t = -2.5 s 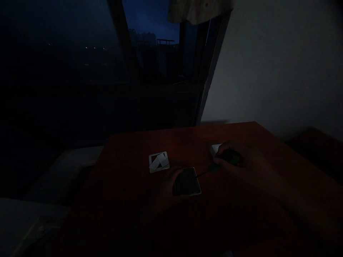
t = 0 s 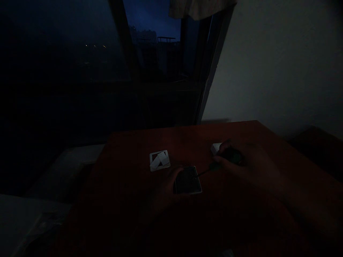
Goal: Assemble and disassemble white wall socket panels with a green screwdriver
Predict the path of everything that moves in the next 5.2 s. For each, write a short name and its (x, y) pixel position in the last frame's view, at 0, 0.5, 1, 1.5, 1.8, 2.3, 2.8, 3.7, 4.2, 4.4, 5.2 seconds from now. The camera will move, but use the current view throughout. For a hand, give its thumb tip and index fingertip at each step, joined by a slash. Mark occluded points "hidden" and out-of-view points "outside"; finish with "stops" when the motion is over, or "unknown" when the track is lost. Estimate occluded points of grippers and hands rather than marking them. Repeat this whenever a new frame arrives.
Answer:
green screwdriver: (217, 165) (213, 166) (205, 165) (205, 163) (203, 163) (200, 160) stops
right hand: (217, 158)/(220, 156) (214, 161)/(215, 156) (208, 161)/(207, 154) (206, 158)/(203, 152) (203, 159)/(199, 152) (199, 157)/(198, 152) (198, 157)/(199, 147) (204, 159)/(195, 145) (200, 159)/(201, 146) (204, 161)/(194, 145) (203, 161)/(195, 143)

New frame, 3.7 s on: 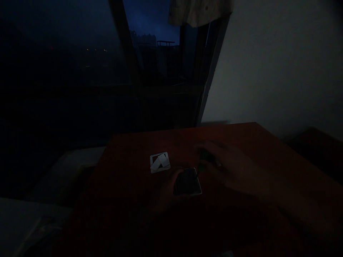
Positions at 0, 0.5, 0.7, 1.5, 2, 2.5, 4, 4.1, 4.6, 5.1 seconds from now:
right hand: (204, 161)/(195, 147) (200, 161)/(201, 148) (203, 162)/(194, 148) (202, 162)/(195, 145) (201, 160)/(196, 143) (200, 157)/(199, 145) (205, 157)/(199, 143) (208, 160)/(196, 145) (204, 161)/(195, 147) (199, 160)/(204, 149)

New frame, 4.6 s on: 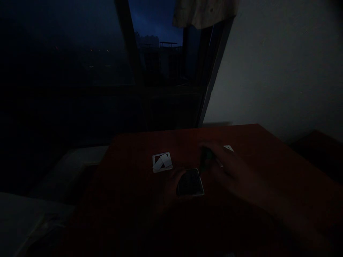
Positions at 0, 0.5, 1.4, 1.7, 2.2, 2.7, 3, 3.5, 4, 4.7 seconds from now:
green screwdriver: (204, 163) (208, 161) (207, 162) (211, 164) (212, 174) (204, 174) (205, 175) (208, 175) stops
left hand: (194, 198)/(190, 171) (194, 198)/(190, 172) (193, 198)/(190, 171) (193, 199)/(189, 170) (131, 185)/(127, 178) unknown
right hand: (208, 161)/(198, 147) (202, 160)/(208, 149) (202, 162)/(209, 153) (214, 157)/(217, 151) (229, 166)/(226, 167) (223, 168)/(220, 170) (222, 169)/(219, 173) (224, 170)/(220, 174) (225, 170)/(222, 175) (215, 177)/(217, 175)

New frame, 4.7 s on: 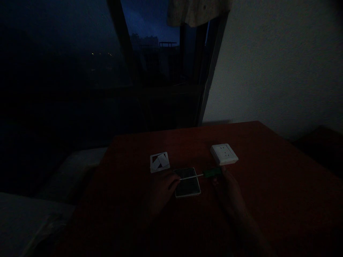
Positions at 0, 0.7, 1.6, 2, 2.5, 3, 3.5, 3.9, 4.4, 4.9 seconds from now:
green screwdriver: (205, 173) (205, 174) (203, 165) (201, 165) (199, 166) (188, 168) (180, 165) (180, 162) stops
left hand: (178, 181)/(181, 180) (178, 181)/(182, 182) (184, 199)/(179, 169) (184, 198)/(180, 169) (184, 198)/(180, 169) stops
right hand: (213, 176)/(215, 174) (219, 171)/(217, 164) (213, 157)/(213, 150) (210, 158)/(210, 151) (207, 159)/(208, 151) (191, 173)/(187, 158) (181, 167)/(174, 159) (179, 161)/(176, 152) (176, 163)/(175, 155) (174, 161)/(176, 155)

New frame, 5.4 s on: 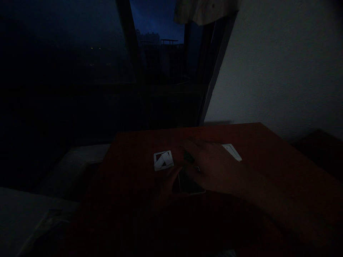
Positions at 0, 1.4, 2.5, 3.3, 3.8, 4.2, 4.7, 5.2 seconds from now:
right hand: (186, 162)/(180, 150) (185, 158)/(182, 148) (184, 162)/(181, 147) (187, 159)/(178, 143) (185, 156)/(182, 142) (184, 160)/(182, 149) (185, 157)/(187, 147) (184, 161)/(185, 154)

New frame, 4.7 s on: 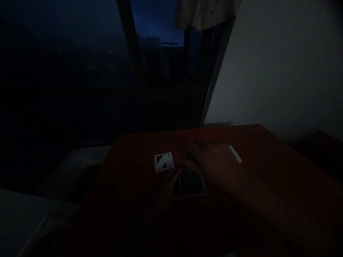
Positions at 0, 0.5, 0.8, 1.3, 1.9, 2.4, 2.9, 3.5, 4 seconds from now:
green screwdriver: (189, 161) (188, 162) (189, 163) (188, 163) (190, 163) (197, 163) (202, 161) (205, 163) (203, 166)
white switch rocker cover: (167, 160) (167, 160) (167, 160) (167, 160) (167, 160) (167, 160) (168, 160) (186, 164) (202, 179)
left hand: (190, 195)/(185, 167) (189, 195)/(184, 168) (189, 195)/(186, 168) (190, 195)/(186, 168) (190, 195)/(185, 167) (179, 181)/(178, 167) (165, 163)/(163, 156) (183, 174)/(182, 156) (198, 193)/(199, 170)
right hand: (185, 159)/(187, 149) (185, 163)/(186, 156) (186, 166)/(182, 158) (192, 168)/(185, 162) (178, 161)/(190, 158) (208, 163)/(204, 162) (205, 169)/(202, 173) (205, 170)/(202, 171) (198, 177)/(200, 172)

